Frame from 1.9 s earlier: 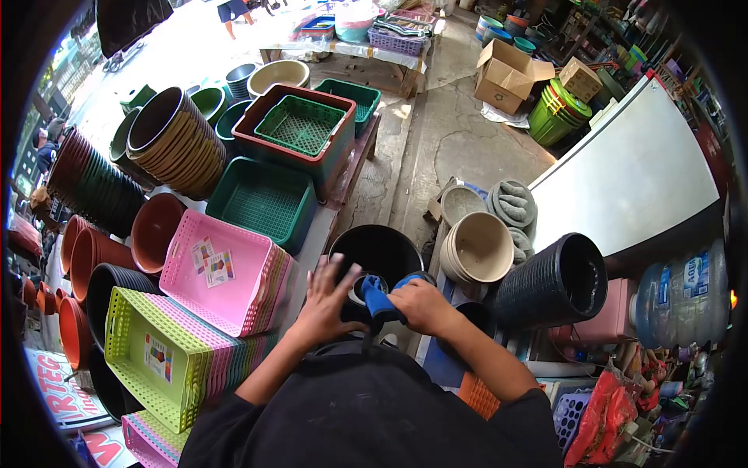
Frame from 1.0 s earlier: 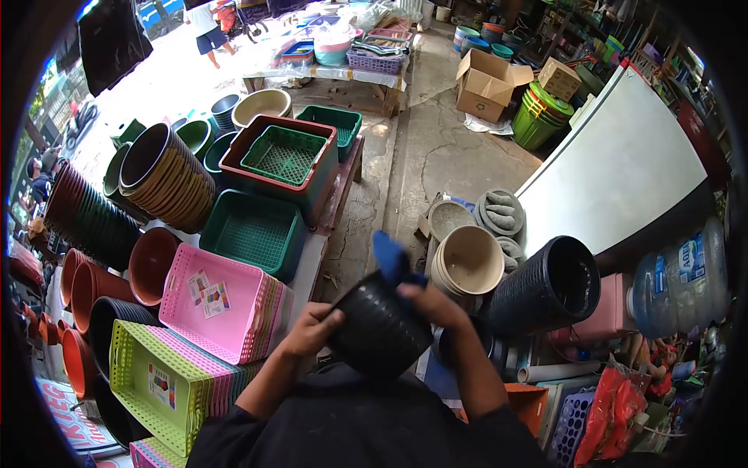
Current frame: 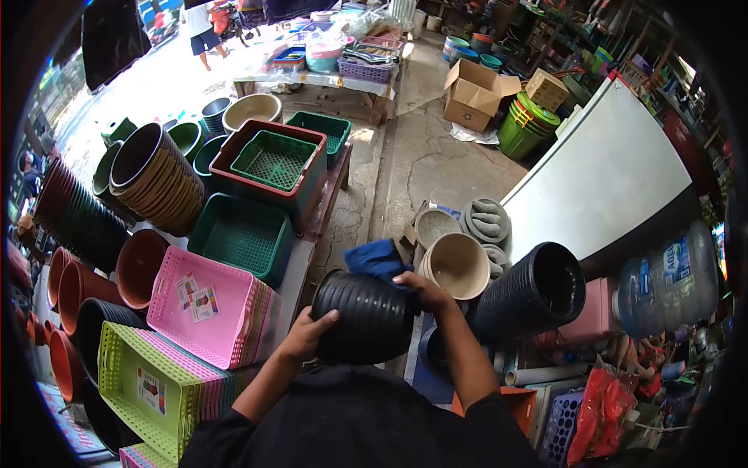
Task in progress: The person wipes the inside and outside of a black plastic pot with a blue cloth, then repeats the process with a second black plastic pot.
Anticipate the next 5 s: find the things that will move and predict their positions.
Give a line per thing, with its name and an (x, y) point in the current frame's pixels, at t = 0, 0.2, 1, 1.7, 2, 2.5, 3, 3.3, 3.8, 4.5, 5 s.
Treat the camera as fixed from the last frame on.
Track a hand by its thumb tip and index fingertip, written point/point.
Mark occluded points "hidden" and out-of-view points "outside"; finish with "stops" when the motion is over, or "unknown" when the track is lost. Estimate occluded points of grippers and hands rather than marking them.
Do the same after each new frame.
blue cloth: (376, 259) (397, 267) (435, 309) (447, 398) (443, 415) (426, 380) (373, 369) (358, 350) (361, 349) (359, 348) (367, 347)
black ribbed plastic pot: (363, 317) (358, 317) (386, 314) (462, 344) (452, 347) stops
left hand: (337, 313)/(346, 309) (322, 306)/(335, 300) (383, 318)/(383, 318) (441, 372)/(446, 371) (433, 371)/(430, 364) (419, 366)/(431, 358) (315, 358)/(312, 353) (325, 352)/(322, 341) (325, 352)/(322, 342) (331, 348)/(322, 341) (328, 340)/(322, 335)
right hand: (395, 284)/(387, 293) (398, 297)/(392, 295) (435, 332)/(432, 326) (447, 406)/(452, 403) (442, 423)/(445, 418) (428, 392)/(428, 387) (374, 362)/(374, 362) (363, 353)/(365, 346) (367, 350)/(371, 346) (366, 348)/(372, 347) (375, 339)/(382, 335)

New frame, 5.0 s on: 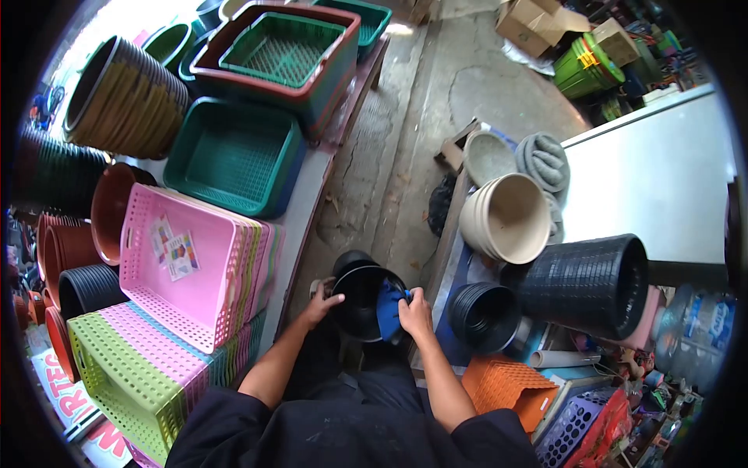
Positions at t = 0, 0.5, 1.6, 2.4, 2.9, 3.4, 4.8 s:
blue cloth: (390, 309) (437, 317) (382, 302) (375, 322) (362, 312) (427, 289) (361, 332)
black ribbed plastic pot: (368, 303) (395, 315) (363, 312) (357, 299) (382, 305) (357, 291) (363, 368)
left hand: (343, 296)/(335, 283) (351, 309)/(363, 280) (327, 352)/(293, 267) (321, 340)/(296, 263) (352, 338)/(310, 264) (309, 322)/(303, 268) (317, 333)/(338, 321)
right hand: (403, 300)/(412, 294) (458, 315)/(461, 296) (372, 316)/(368, 290) (389, 342)/(388, 319) (362, 329)/(348, 316) (426, 354)/(425, 314) (392, 373)/(360, 317)

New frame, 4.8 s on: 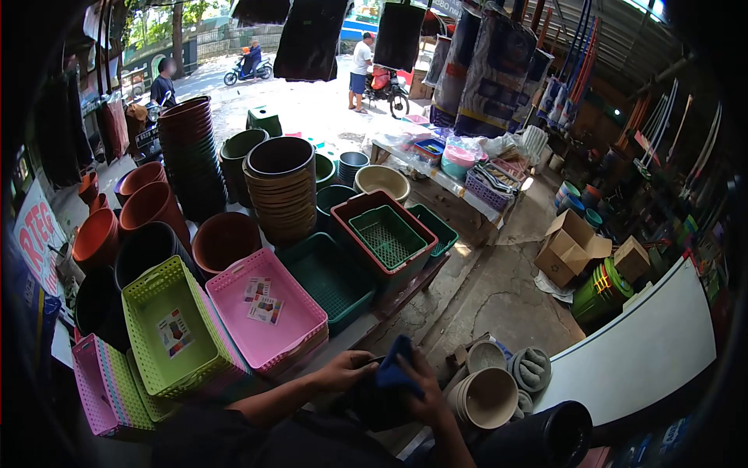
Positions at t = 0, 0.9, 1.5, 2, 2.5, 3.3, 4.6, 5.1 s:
blue cloth: (397, 366) (384, 343) (434, 368) (453, 434) outside outside (370, 414) (378, 414)
black ribbed plastic pot: (381, 395) (389, 367) (394, 367) (440, 390) (460, 454) (451, 461) stops
black ribbed plastic pot: hidden hidden hidden (370, 419) (370, 419) (370, 419) (351, 414) (363, 411)
left hand: (374, 365)/(381, 370) (386, 376)/(395, 378) (398, 385)/(400, 381) (444, 417)/(445, 412) (432, 467)/outside (410, 462)/(418, 462) (344, 406)/(335, 400) (350, 395)/(343, 389)
right hand: (400, 392)/(400, 360) (388, 363)/(390, 338) (423, 381)/(427, 368) (466, 438)/(455, 430) outside outside (369, 417)/(377, 421) (388, 409)/(392, 409)

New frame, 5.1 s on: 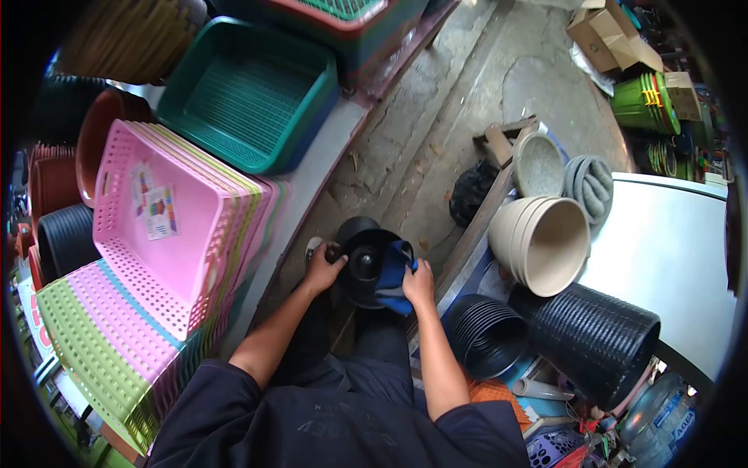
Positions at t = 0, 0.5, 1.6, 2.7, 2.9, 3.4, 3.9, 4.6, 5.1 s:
blue cloth: (396, 277) (457, 329) (335, 321) (389, 369) (502, 308) (479, 414) (369, 421) (351, 462) (486, 310)
black ribbed plastic pot: (374, 269) (381, 312) (360, 309) (385, 305) (400, 325) (390, 328) (400, 332) (364, 328) (371, 355)
left hand: (347, 258)/(337, 247) (302, 379)/(316, 267) (293, 415)/(243, 278) (305, 419)/(258, 265) (314, 444)/(256, 281) (347, 407)/(303, 297) (316, 367)/(294, 301) (290, 369)/(329, 359) (203, 394)/(288, 382)
right hand: (409, 267)/(415, 262) (467, 332)/(475, 320) (333, 333)/(318, 298) (394, 400)/(390, 369) (437, 365)/(450, 319) (546, 421)/(466, 383) (409, 431)/(391, 421) outside (497, 366)/(446, 336)

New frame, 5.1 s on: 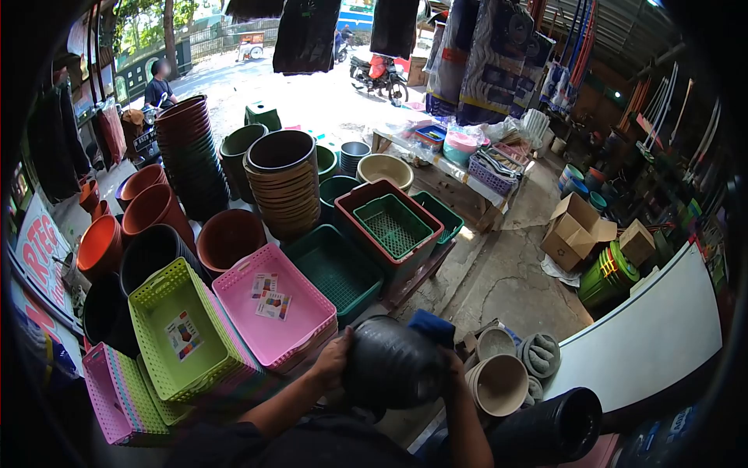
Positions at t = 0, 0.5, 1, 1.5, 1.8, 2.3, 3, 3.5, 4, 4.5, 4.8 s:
blue cloth: (431, 329) (395, 350) (464, 353) (501, 402) (522, 463) outside (387, 441) (379, 418) (378, 416) (375, 419) (381, 414)
black ribbed plastic pot: (394, 364) (395, 337) (407, 359) (449, 381) (478, 408) (465, 451) stops
left hand: (352, 332)/(374, 345) (357, 322)/(393, 333) (386, 343)/(393, 344) (446, 385)/(443, 372) (469, 439)/(480, 430) (429, 463)/(439, 460) (344, 415)/(344, 409) (349, 403)/(342, 396) (354, 396)/(344, 394) (355, 394)/(344, 396) (352, 391)/(343, 389)
right hand: (438, 349)/(422, 344) (375, 381)/(383, 349) (455, 366)/(442, 359) (512, 416)/(507, 404) outside outside (396, 438)/(391, 440) (380, 419)/(382, 419) (381, 416)/(384, 419) (378, 419)/(381, 419) (385, 410)/(390, 413)

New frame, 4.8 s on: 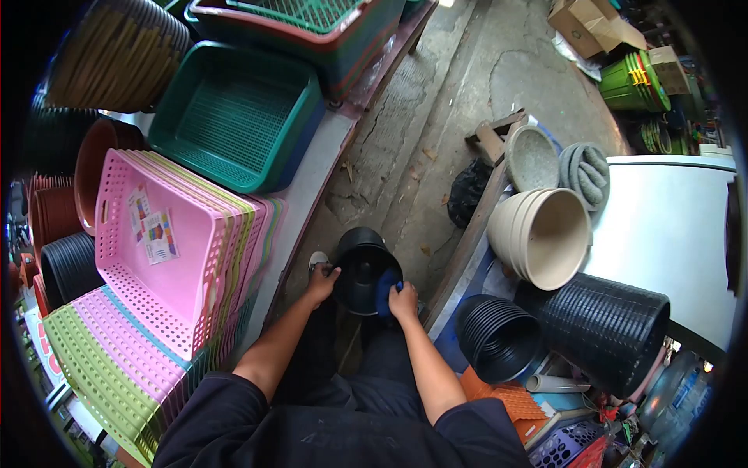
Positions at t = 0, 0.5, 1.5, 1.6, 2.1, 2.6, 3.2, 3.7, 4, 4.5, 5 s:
blue cloth: (389, 291) (415, 336) (313, 324) (311, 347) (342, 343) (351, 345) (353, 394) outside (341, 460) outside outside
black ribbed plastic pot: (367, 278) (364, 335) (322, 364) (304, 373) (339, 390) (352, 403) (308, 379) (307, 382) (337, 396) (349, 454) outside
left hand: (340, 270)/(328, 265) (296, 361)/(322, 293) (280, 438)/(222, 305) (257, 449)/(210, 308) (282, 462)/(239, 314) outside/(241, 332) (269, 447)/(213, 319) (254, 442)/(227, 334) (247, 409)/(303, 347) outside/(304, 440) outside
right hand: (393, 285)/(401, 283) (423, 325)/(431, 315) (302, 340)/(288, 306) (305, 354)/(292, 322) (354, 344)/(326, 310) (341, 372)/(312, 353) (354, 421)/(341, 382) outside (367, 467)/(335, 464) outside outside

